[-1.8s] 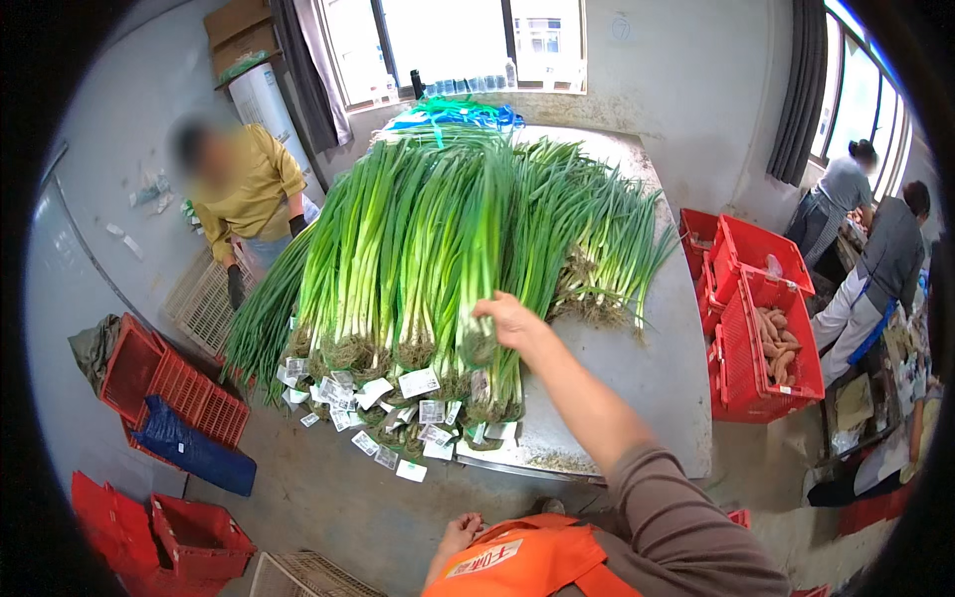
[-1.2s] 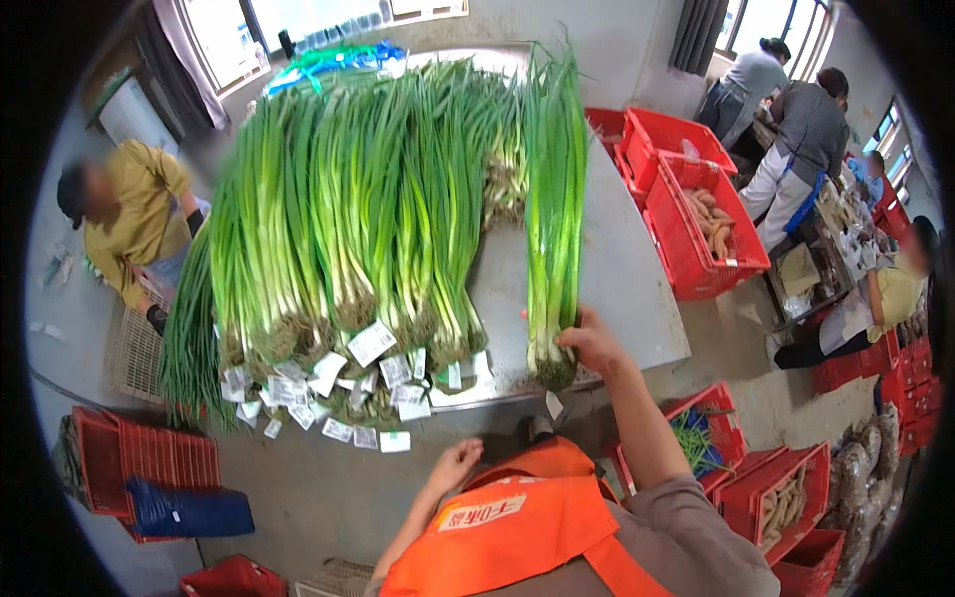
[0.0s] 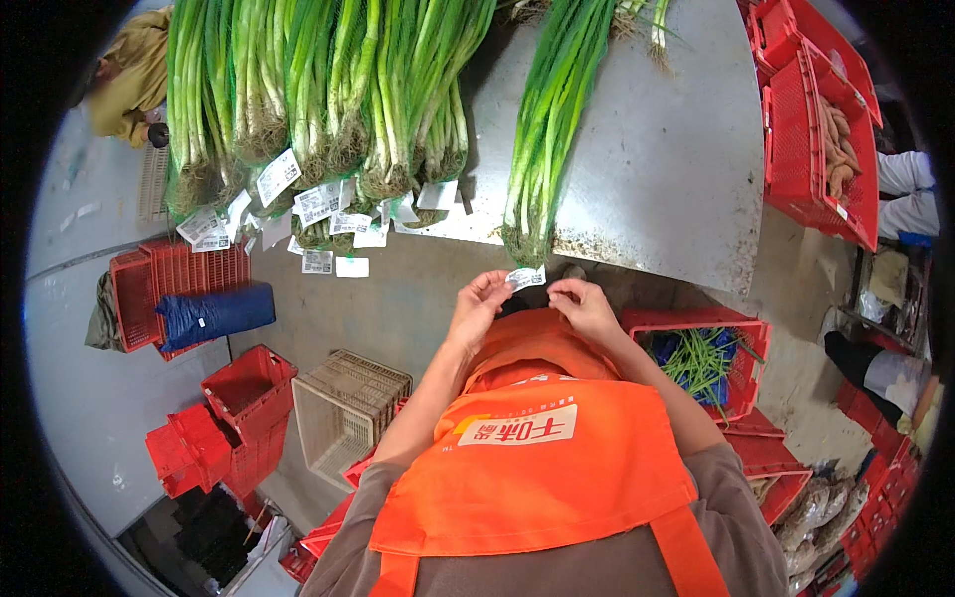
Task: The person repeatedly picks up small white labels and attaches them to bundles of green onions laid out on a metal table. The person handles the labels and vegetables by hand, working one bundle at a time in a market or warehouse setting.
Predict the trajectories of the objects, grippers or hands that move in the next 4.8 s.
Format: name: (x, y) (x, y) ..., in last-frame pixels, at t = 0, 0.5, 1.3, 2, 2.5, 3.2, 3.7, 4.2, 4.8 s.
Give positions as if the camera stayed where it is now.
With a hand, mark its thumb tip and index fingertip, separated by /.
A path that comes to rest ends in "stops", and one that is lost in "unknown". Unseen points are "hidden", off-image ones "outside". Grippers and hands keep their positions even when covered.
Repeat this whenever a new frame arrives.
small white barcode label: (525, 278) (525, 282) (523, 277) (542, 281) (545, 271) (540, 287) (532, 296) (522, 276) (534, 296)
left hand: (509, 286)/(511, 282) (530, 306)/(527, 292) (529, 299)/(527, 289) (540, 307)/(527, 304) (546, 281)/(535, 296) (535, 294)/(531, 308) (530, 321)/(525, 311) (527, 281)/(527, 288) (536, 275)/(541, 293)
right hand: (552, 297)/(550, 292) (548, 298)/(542, 298) (543, 298)/(542, 293) (547, 291)/(554, 304) (547, 272)/(551, 288) (548, 288)/(548, 310) (536, 295)/(530, 298) (526, 276)/(528, 297) (542, 281)/(537, 303)

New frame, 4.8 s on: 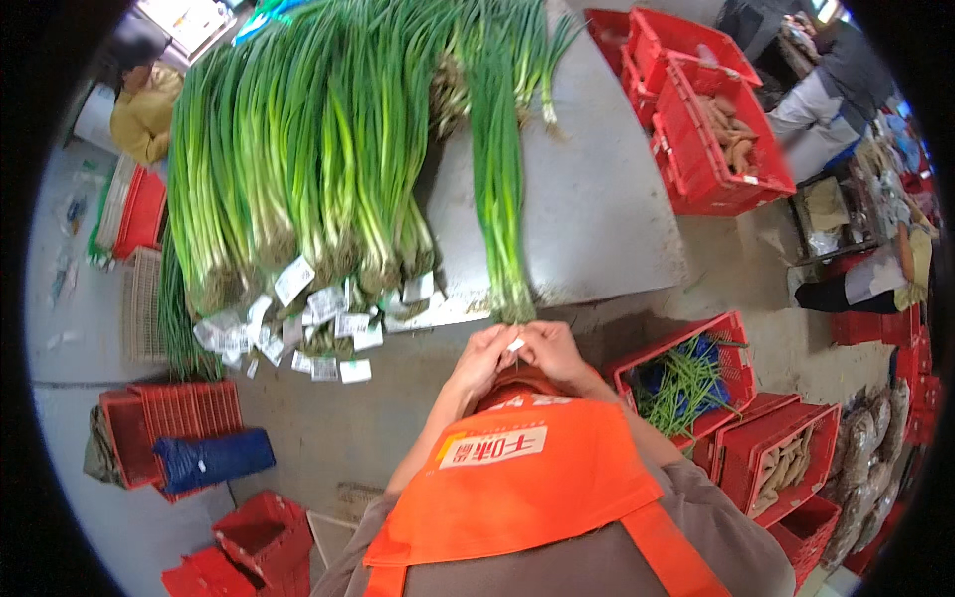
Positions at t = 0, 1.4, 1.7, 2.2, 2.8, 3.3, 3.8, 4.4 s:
slim netted green onion bundle: (498, 179) (498, 179) (498, 179) (498, 179) (498, 179) (498, 179) (557, 185) (548, 176)
small white barcode label: (516, 345) (524, 363) (526, 362) (522, 341) (520, 347) (520, 341) (450, 354) (447, 328)
left hand: (512, 327)/(521, 341) (526, 354)/(524, 363) (523, 347)/(527, 362) (504, 332)/(513, 345) (498, 341)/(503, 350) (495, 332)/(498, 341) (432, 351)/(438, 358) (427, 322)/(450, 325)
right hand: (519, 331)/(520, 350) (525, 346)/(532, 362) (528, 342)/(532, 362) (543, 327)/(538, 345) (554, 336)/(552, 354) (563, 330)/(562, 346) (698, 265)/(697, 286) (656, 255)/(662, 277)

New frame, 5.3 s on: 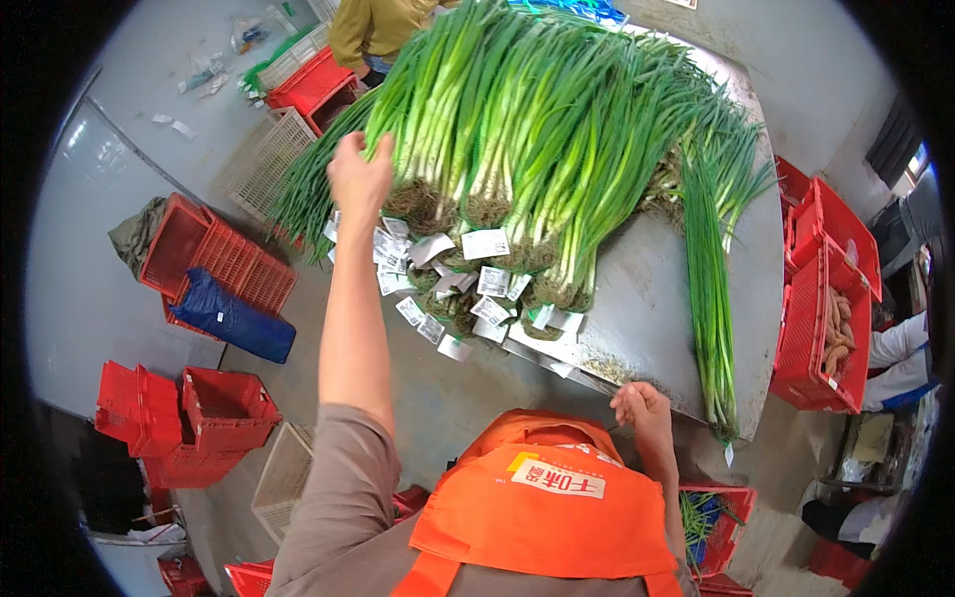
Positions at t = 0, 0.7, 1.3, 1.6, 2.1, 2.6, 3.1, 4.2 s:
slim netted green onion bundle: (709, 291) (709, 291) (738, 286) (778, 329) (732, 329) (728, 361) stops
thick netted green onion bundle: (406, 101) (602, 117) (761, 208) (794, 211) (732, 299) (732, 341) stops
small white barcode label: hidden (532, 339) (622, 379) (662, 374) (617, 425) (625, 438) (614, 433) (626, 427)
left hand: (389, 139)/(364, 140) (576, 211)/(555, 179) (664, 301)/(660, 264) (709, 289)/(704, 250) (673, 368)/(667, 355) (627, 432)/(614, 427) (602, 428)/(604, 425) (619, 427)/(626, 416)
right hand: (630, 390)/(619, 397) (637, 388)/(637, 384) (715, 371)/(736, 351) (752, 380)/(764, 366) (715, 363)/(725, 348) (636, 437)/(629, 434) (620, 439)/(621, 439) (625, 447)/(617, 449)

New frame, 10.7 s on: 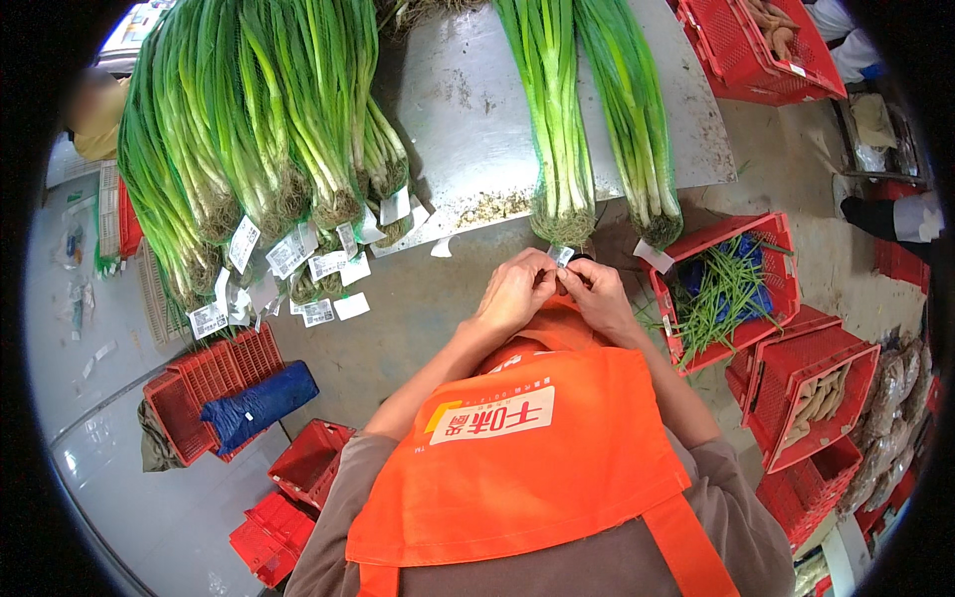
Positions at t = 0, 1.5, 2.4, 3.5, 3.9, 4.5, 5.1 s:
small white barcode label: (561, 257) (565, 258) (567, 256) (581, 254) (571, 278) (570, 261) (586, 277)
left hand: (548, 277)/(548, 271) (553, 272)/(550, 270) (563, 274)/(558, 269) (585, 271)/(578, 282) (578, 270)/(569, 283) (555, 254)/(557, 266) (584, 282)/(582, 290)
right hand: (561, 274)/(565, 279) (567, 273)/(573, 277) (570, 272)/(570, 279) (581, 262)/(585, 279) (577, 259)/(584, 279) (579, 246)/(580, 268) (581, 264)/(588, 280)

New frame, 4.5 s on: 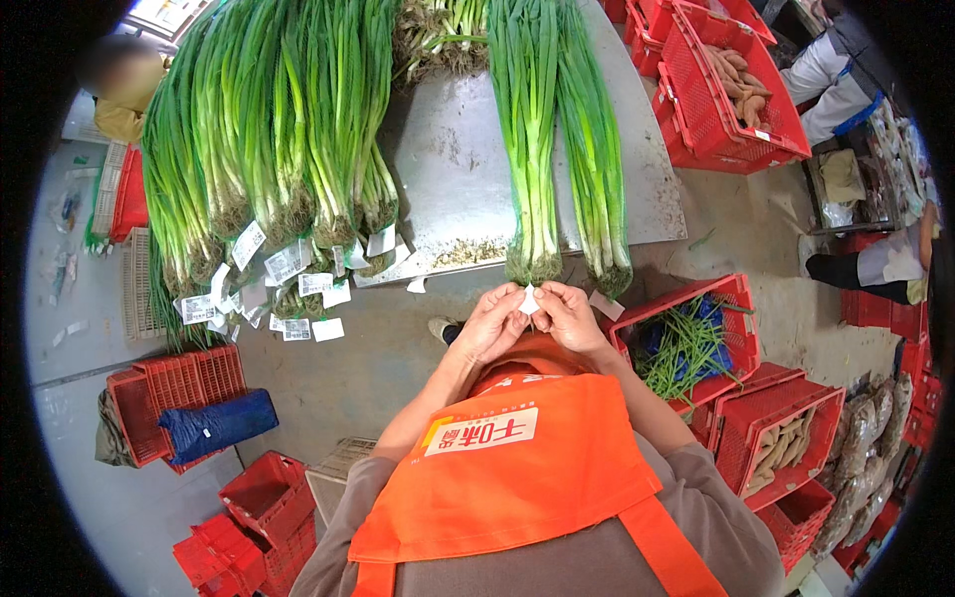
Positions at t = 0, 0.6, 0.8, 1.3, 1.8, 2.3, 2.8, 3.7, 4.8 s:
thick netted green onion bundle: (528, 137) (528, 137) (528, 137) (528, 137) (528, 137) (528, 137) (545, 152) (527, 140) (510, 138)
small white barcode label: (528, 301) (544, 319) (541, 316) (543, 312) (541, 292) (514, 294) (465, 304) (425, 268) (406, 269)
left hand: (515, 294)/(517, 305) (540, 322)/(538, 330) (549, 318)/(547, 328) (537, 298)/(543, 314) (512, 277)/(520, 293) (483, 272)/(477, 302) (452, 302)/(465, 309) (413, 269)/(436, 274) (360, 264)/(348, 267)
right hand: (537, 289)/(537, 309) (539, 307)/(545, 322) (537, 308)/(547, 324) (545, 296)/(544, 316) (570, 279)/(561, 294) (558, 293)/(553, 310) (608, 300)/(600, 323) (596, 272)/(591, 285) (457, 320)/(457, 326)

